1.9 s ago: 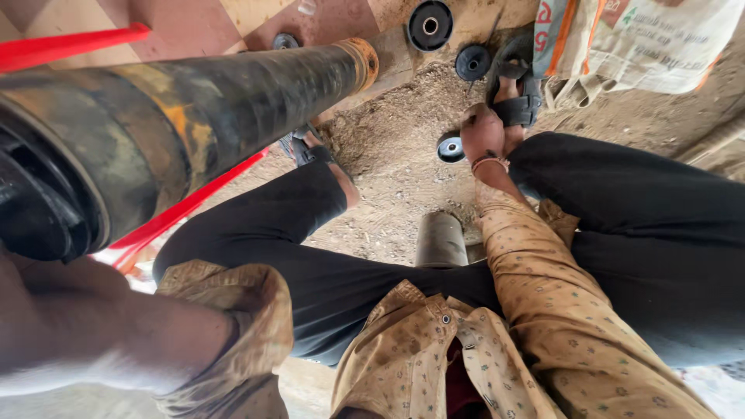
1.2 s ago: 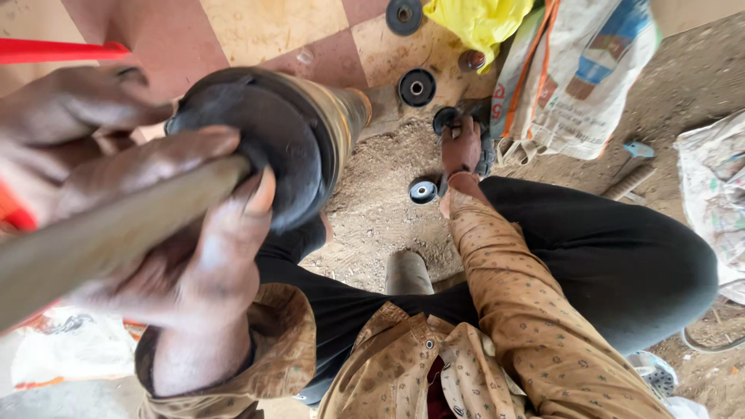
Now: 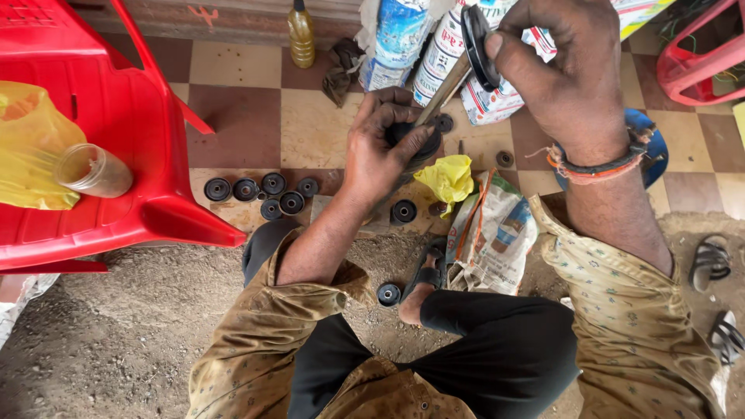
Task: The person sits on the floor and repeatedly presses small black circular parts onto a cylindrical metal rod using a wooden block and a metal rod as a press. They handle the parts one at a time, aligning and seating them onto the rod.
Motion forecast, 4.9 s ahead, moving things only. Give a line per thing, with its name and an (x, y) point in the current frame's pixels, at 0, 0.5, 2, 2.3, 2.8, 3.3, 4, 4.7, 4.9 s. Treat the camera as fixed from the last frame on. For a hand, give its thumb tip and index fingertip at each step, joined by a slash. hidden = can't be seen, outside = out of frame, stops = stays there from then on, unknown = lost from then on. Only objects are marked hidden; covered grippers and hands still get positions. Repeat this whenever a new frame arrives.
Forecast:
black plastic impeller disc: (480, 48) hidden (460, 225) stops
black diffuser bowl with metal ring: (389, 294) (389, 294) (378, 291) (392, 276) (387, 254) stops
thin metal file: hidden hidden hidden hidden hidden hidden (417, 254) (421, 174) (417, 172)
left hand: (427, 132)/(412, 119) (426, 133)/(414, 120) (417, 144)/(403, 125) (409, 144)/(399, 124) (407, 151)/(392, 129) (406, 154)/(388, 120) (403, 142)/(396, 127) stops
right hand: (499, 47)/(505, 39) (428, 236)/(446, 243) (380, 284)/(379, 271) (397, 269)/(394, 260) (389, 243)/(394, 239) (413, 237)/(427, 233) (427, 238)/(428, 237) (424, 185)/(417, 186) (416, 184)/(411, 186)

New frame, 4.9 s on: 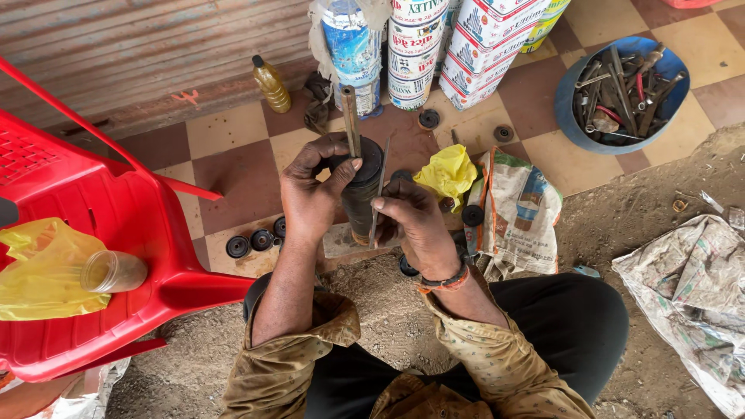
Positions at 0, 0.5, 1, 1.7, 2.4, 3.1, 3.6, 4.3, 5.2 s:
black diffuser bowl with metal ring: (407, 265) (407, 265) (407, 265) (410, 282) (410, 285) (421, 97) (349, 115) (359, 155) (347, 159)
left hand: (357, 164)/(348, 153) (362, 166)/(352, 156) (357, 165)/(347, 155) (358, 171)/(343, 162) (355, 175)/(340, 155) (352, 186)/(322, 125) (330, 184)/(311, 126) (381, 198)/(331, 124) (379, 194)/(329, 124)
right hand: (382, 202)/(380, 205) (382, 196)/(380, 200) (445, 256)/(458, 243) (412, 269)/(414, 256) (405, 295)/(399, 266) (407, 152)/(467, 94) (355, 153)/(380, 73) (375, 191)/(380, 132) (385, 188)/(365, 147)

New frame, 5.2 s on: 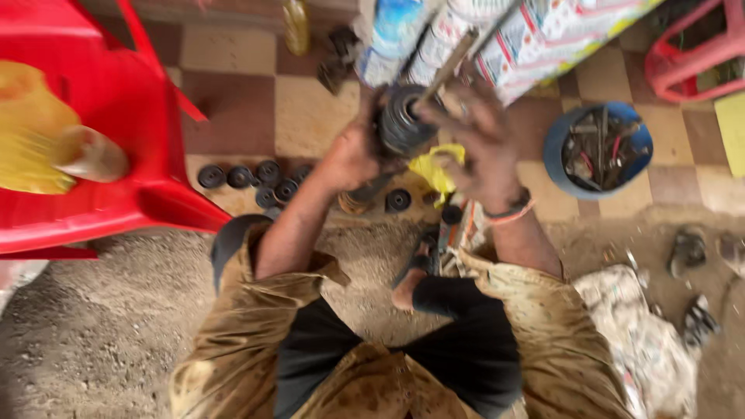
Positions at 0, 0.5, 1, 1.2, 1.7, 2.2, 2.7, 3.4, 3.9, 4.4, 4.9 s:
black plastic impeller disc: (452, 214) (452, 214) (452, 214) (452, 214) (452, 214) (452, 214) (457, 213) (479, 38) (480, 42) (472, 52) (423, 110)
left hand: (404, 164)/(383, 78) (407, 175)/(378, 88) (400, 126)/(401, 108) (400, 125)/(407, 105) (399, 119)/(386, 96) (371, 131)/(375, 93) (279, 186)/(270, 170) (419, 168)/(373, 93) (421, 167)/(383, 102) (423, 165)/(385, 102) (418, 167)/(373, 101)
right hand: (432, 157)/(429, 110) (447, 198)/(452, 196) (428, 171)/(429, 170) (427, 176)/(428, 174) (423, 178)/(422, 177) (452, 217)/(466, 216) (460, 208)/(468, 209) (498, 35)/(516, 15) (492, 43)/(515, 24) (476, 47)/(517, 42) (552, 23)/(534, 66)

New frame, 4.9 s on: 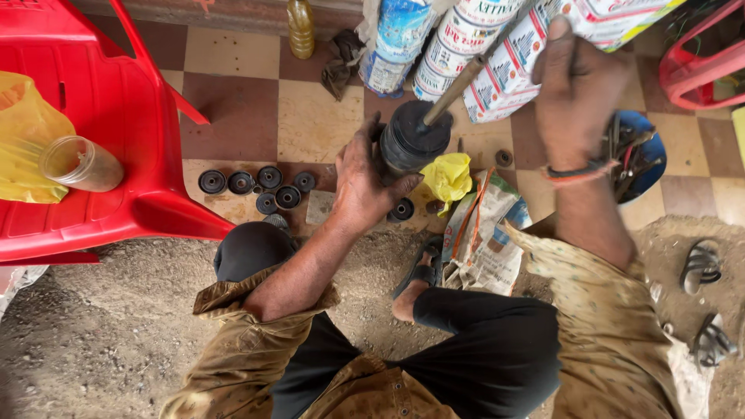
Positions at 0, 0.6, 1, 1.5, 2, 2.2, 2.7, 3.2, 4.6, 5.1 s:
black diffuser bowl with metal ring: (402, 209) (402, 209) (414, 212) (399, 248) (398, 273) (401, 274) (498, 202) (481, 49) (428, 118) (426, 117)
black plastic impeller disc: hidden hidden hidden hidden hidden hidden (413, 273) (418, 254) stops
black diffuser cup with metal bush: hidden hidden (399, 212) (389, 250) (397, 262) (400, 267) (408, 281) (413, 263) stops
left hand: (417, 182)/(372, 114) (398, 190)/(340, 124) (334, 203)/(307, 149) (395, 276)/(398, 212) (398, 298)/(391, 258) (404, 304)/(394, 259) (423, 303)/(411, 256) (430, 283)/(415, 230) (431, 294)/(420, 234) (429, 292)/(419, 235)
right hand: (559, 36)/(540, 80) (394, 228)/(396, 187) (403, 217)/(419, 193) (397, 248)/(398, 229) (394, 261)/(396, 250) (407, 261)/(403, 248) (520, 202)/(503, 183) (448, 104)/(526, 33) (416, 162)/(466, 95) (407, 167)/(407, 113)

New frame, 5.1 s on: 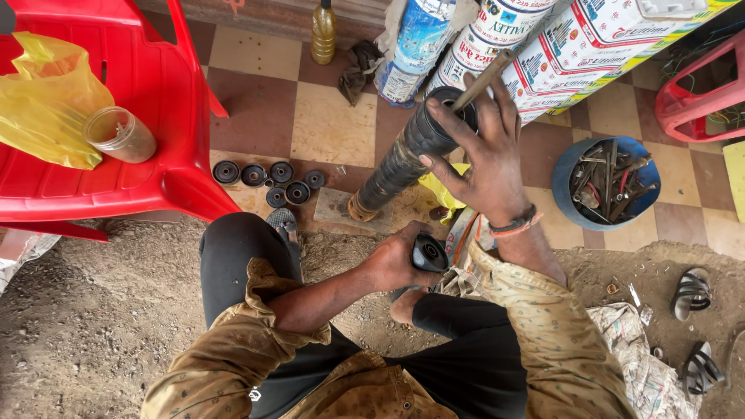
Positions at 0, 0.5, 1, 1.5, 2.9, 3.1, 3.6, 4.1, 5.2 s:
black diffuser bowl with metal ring: (448, 113) (435, 122) (438, 120) (446, 115) stops
black plastic impeller disc: (431, 251) (432, 254) (434, 254) (436, 252) (424, 230) (424, 226) (430, 240) (446, 238) (439, 248)
black diffuser cup with metal bush: (425, 258) (428, 261) (430, 261) (431, 259) (419, 238) (419, 233) (426, 247) (439, 244) (438, 252)
left hand: (436, 284)/(428, 230) (438, 280)/(430, 230) (441, 287)/(435, 236) (441, 286)/(435, 228) (434, 262)/(421, 211) (439, 257)/(421, 203) (440, 280)/(430, 207) (417, 114)/(420, 88) (460, 221)/(456, 206)
right hand: (427, 159)/(433, 106) (403, 160)/(427, 91) (404, 146)/(419, 75) (434, 154)/(422, 107) (454, 127)/(484, 89) (466, 133)/(512, 94) (459, 236)/(424, 228) (473, 246)/(440, 227) (477, 246)/(441, 225)

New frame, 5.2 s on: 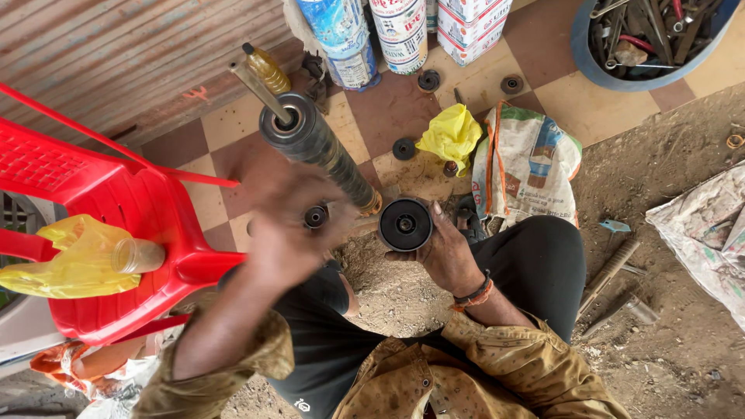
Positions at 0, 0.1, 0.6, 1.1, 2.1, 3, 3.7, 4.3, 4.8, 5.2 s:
black plastic impeller disc: (405, 223) (401, 229) (393, 237) (345, 207) (235, 56) (248, 56) (245, 64) (285, 115) stops
black diffuser cup with metal bush: (405, 227) (402, 232) (400, 238) (403, 230) (404, 229) (402, 230) (405, 229) (408, 226) (407, 217) (414, 195)
left hand: (352, 209)/(337, 200) (389, 240)/(380, 222) (391, 253)/(383, 225) (345, 222)/(323, 170) (229, 84)/(226, 66) (241, 58)/(211, 38) (232, 72)/(232, 44) (269, 101)/(252, 58) (270, 138)/(240, 114) (272, 109)/(257, 94)
right hand: (438, 204)/(401, 200) (431, 208)/(395, 203) (423, 217)/(395, 208) (434, 212)/(403, 211) (433, 215)/(401, 212) (432, 218)/(403, 215) (433, 214)/(400, 222) (438, 210)/(401, 212) (439, 203)/(404, 202) (445, 190)/(414, 185)

